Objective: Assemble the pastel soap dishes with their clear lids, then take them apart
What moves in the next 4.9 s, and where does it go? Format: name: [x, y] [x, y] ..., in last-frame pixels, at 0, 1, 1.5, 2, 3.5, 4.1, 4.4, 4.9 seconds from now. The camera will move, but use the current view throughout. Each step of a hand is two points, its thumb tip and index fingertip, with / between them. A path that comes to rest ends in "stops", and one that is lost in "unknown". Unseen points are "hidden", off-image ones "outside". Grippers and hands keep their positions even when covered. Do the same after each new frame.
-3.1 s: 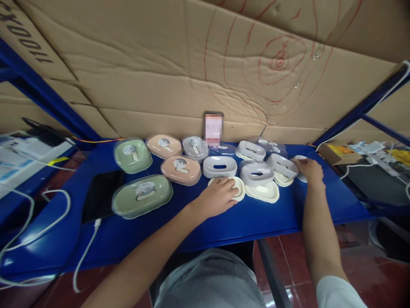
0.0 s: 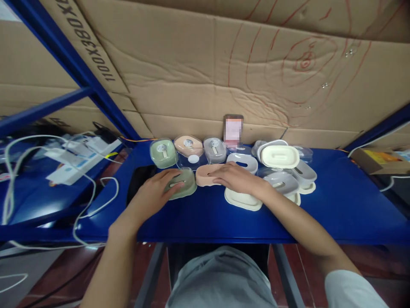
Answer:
green slotted soap tray: [179, 182] [187, 191] [187, 191] [184, 196] stops
green slotted soap tray: [163, 153] [163, 153] [163, 153] [166, 149] [164, 151] [163, 150] [163, 149] [178, 137]
pink slotted soap tray: [209, 175] [214, 176] [219, 177] stops
lavender slotted soap tray: [215, 150] [215, 150] [215, 150] [215, 150] [212, 140] [222, 165] [220, 166] [222, 159]
clear plastic lid: [215, 146] [215, 146] [212, 147] [223, 150] [228, 171] hidden hidden hidden
clear plastic lid: [162, 149] [162, 149] [162, 149] [163, 146] hidden [145, 153] [143, 153] hidden
left hand: [181, 184]/[183, 174] [191, 202]/[196, 194] [187, 202]/[193, 193] [175, 159]/[168, 144] [173, 163]/[168, 151] [174, 156]/[167, 153] [171, 151]/[168, 151] [147, 128]/[167, 131]

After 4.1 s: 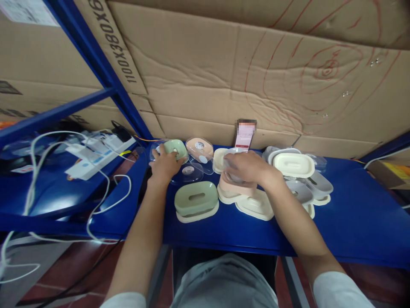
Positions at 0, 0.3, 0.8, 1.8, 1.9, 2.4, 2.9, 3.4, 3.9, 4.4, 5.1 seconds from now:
green slotted soap tray: [197, 198] [197, 198] [197, 198] [197, 198] [197, 198] [197, 198] [197, 198] [197, 198] [197, 198] [203, 199] [194, 163]
green slotted soap tray: [176, 151] [176, 149] [193, 139] [278, 151] [248, 181] [248, 181] [248, 181] [248, 181] [248, 181] [261, 198] [274, 164]
clear plastic lid: [199, 145] [199, 145] [201, 145] [204, 145] [204, 146] [208, 142] [203, 145] [265, 170] stops
left hand: [185, 157]/[179, 153] [183, 151]/[180, 151] [164, 129]/[182, 132] [196, 145]/[203, 138] [193, 151]/[203, 138] [200, 154]/[201, 136] [201, 164]/[191, 132] [201, 162]/[187, 131] [190, 157]/[190, 140] [204, 207]/[210, 186] [196, 174]/[200, 167]
right hand: [227, 168]/[228, 164] [223, 166]/[223, 163] [212, 151]/[216, 123] [276, 136]/[280, 125] [270, 138]/[273, 128] [255, 137]/[254, 131] [214, 146]/[210, 139] [201, 159]/[200, 159] [213, 144]/[206, 144] [252, 185]/[237, 178] [284, 185]/[272, 181]

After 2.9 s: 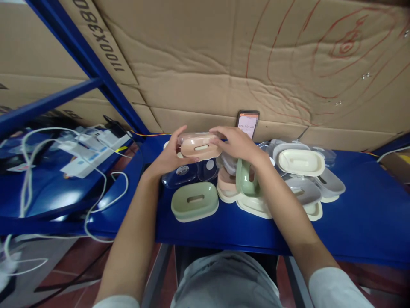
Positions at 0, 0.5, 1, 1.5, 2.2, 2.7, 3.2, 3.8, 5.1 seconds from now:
green slotted soap tray: [195, 199] [195, 199] [195, 199] [200, 199] [192, 160] stops
green slotted soap tray: [247, 178] [247, 178] [247, 178] [264, 202] [278, 160] [262, 144] stops
lavender slotted soap tray: [302, 192] [302, 192] [302, 192] hidden hidden [299, 197] [305, 200] [300, 199] [249, 224]
cream soap dish base: [254, 205] [254, 205] [254, 205] [254, 205] [254, 205] [254, 205] [254, 205] [256, 231] [249, 227]
cream soap dish base: [313, 211] [313, 211] [313, 211] [313, 211] [313, 211] [313, 211] [313, 211] [313, 211] [317, 230]
cream soap dish base: [196, 217] [196, 217] [196, 217] [196, 217] [196, 217] [197, 204] [197, 198] stops
clear plastic lid: [199, 140] [268, 168] stops
left hand: [198, 161]/[187, 126] [198, 159]/[184, 125] [188, 153]/[187, 135] [202, 207]/[208, 185] [194, 171]/[198, 163] [198, 222]/[204, 207] [233, 225]/[242, 212] [233, 243]/[243, 238] [232, 240]/[236, 232]
right hand: [212, 141]/[208, 133] [198, 155]/[198, 155] [212, 139]/[204, 139] [253, 188]/[236, 179] [289, 184]/[276, 180] [302, 188]/[300, 175] [295, 217]/[292, 205] [308, 219]/[307, 205] [294, 240]/[288, 232]

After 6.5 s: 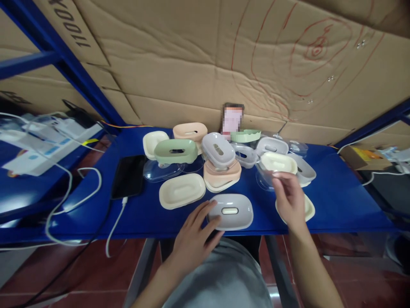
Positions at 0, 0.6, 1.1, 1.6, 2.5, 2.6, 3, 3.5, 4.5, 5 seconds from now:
lavender slotted soap tray: [230, 211] [229, 213] [228, 214] [347, 202] [336, 198] stops
cream soap dish base: [301, 208] [301, 208] [301, 208] [301, 208] [247, 219] [248, 211] [238, 210] [234, 212] stops
cream soap dish base: [279, 163] [279, 163] [279, 163] [279, 163] [279, 163] [279, 163] [279, 163] [271, 170] [273, 179] [275, 175]
clear plastic lid: [268, 174] [231, 208] [230, 210] [351, 199] [339, 197] stops
clear plastic lid: [274, 181] [274, 181] [274, 181] [274, 181] [266, 186] [267, 187] [263, 191] [263, 193] stops
left hand: [219, 229]/[221, 221] [218, 229]/[220, 211] [216, 230]/[217, 215] [241, 235]/[248, 221] [223, 234]/[231, 227] [221, 223]/[230, 215] [221, 228]/[232, 228] [219, 230]/[224, 229] stops
right hand: [272, 180]/[271, 176] [240, 223]/[237, 202] [236, 232]/[228, 212] [332, 210]/[367, 201] [264, 207]/[260, 192] [266, 209]/[262, 194] [265, 205]/[265, 190] [283, 186]/[275, 176] [281, 196]/[279, 189] [264, 211]/[260, 196]

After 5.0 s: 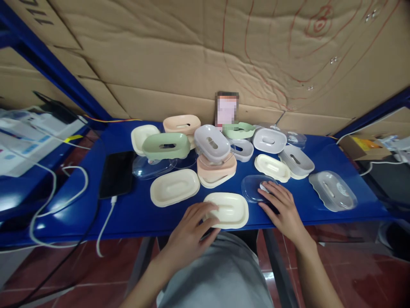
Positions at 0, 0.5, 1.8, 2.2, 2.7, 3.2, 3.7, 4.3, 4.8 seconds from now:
lavender slotted soap tray: [297, 160] [297, 160] [297, 160] [298, 160] [255, 196] [215, 210] [219, 214] stops
cream soap dish base: [226, 210] [225, 209] [212, 208] [212, 208] [216, 214] [215, 211] [219, 213] [219, 214] hidden
clear plastic lid: [259, 188] [261, 188] [260, 189] [259, 192] [259, 192] [259, 192] [258, 190] [249, 184] [220, 210]
left hand: [215, 226]/[219, 225] [174, 207]/[174, 194] [202, 225]/[208, 219] [203, 223]/[208, 218] [205, 227]/[207, 212] [204, 228]/[208, 218] [205, 230]/[211, 216] [204, 231]/[209, 213] [204, 232]/[206, 210]
right hand: [260, 205]/[256, 190] [246, 225]/[238, 214] [261, 206]/[257, 189] [298, 171]/[299, 162] [269, 218]/[264, 211] [231, 232]/[221, 226] [267, 207]/[269, 193] [258, 203]/[258, 187] [234, 231]/[225, 219]

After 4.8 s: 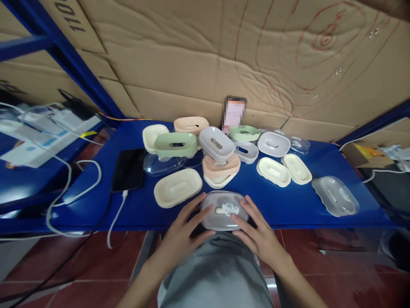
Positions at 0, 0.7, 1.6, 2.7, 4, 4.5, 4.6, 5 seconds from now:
pink slotted soap tray: [221, 169] [221, 169] [221, 169] [225, 187] [213, 202] [215, 206] stops
lavender slotted soap tray: [224, 211] [248, 201] [324, 161] stops
cream soap dish base: [178, 187] [178, 187] [204, 210] [223, 209] [213, 202] [215, 205] hidden hidden
clear plastic lid: hidden hidden hidden hidden [230, 155] [223, 190] [221, 198] [217, 205]
clear plastic lid: [226, 208] [251, 199] [327, 160] stops
left hand: [209, 229]/[212, 207] [208, 226]/[208, 203] [193, 230]/[199, 224] [210, 215]/[209, 205] [208, 217]/[208, 209] [209, 220]/[205, 197] [209, 221]/[203, 196] [208, 221]/[199, 193]
right hand: [238, 230]/[230, 217] [257, 219]/[258, 197] [294, 170]/[289, 160] [242, 202]/[235, 195] [230, 164]/[228, 161] [238, 173]/[232, 175] [232, 189]/[225, 180] [216, 225]/[212, 193]

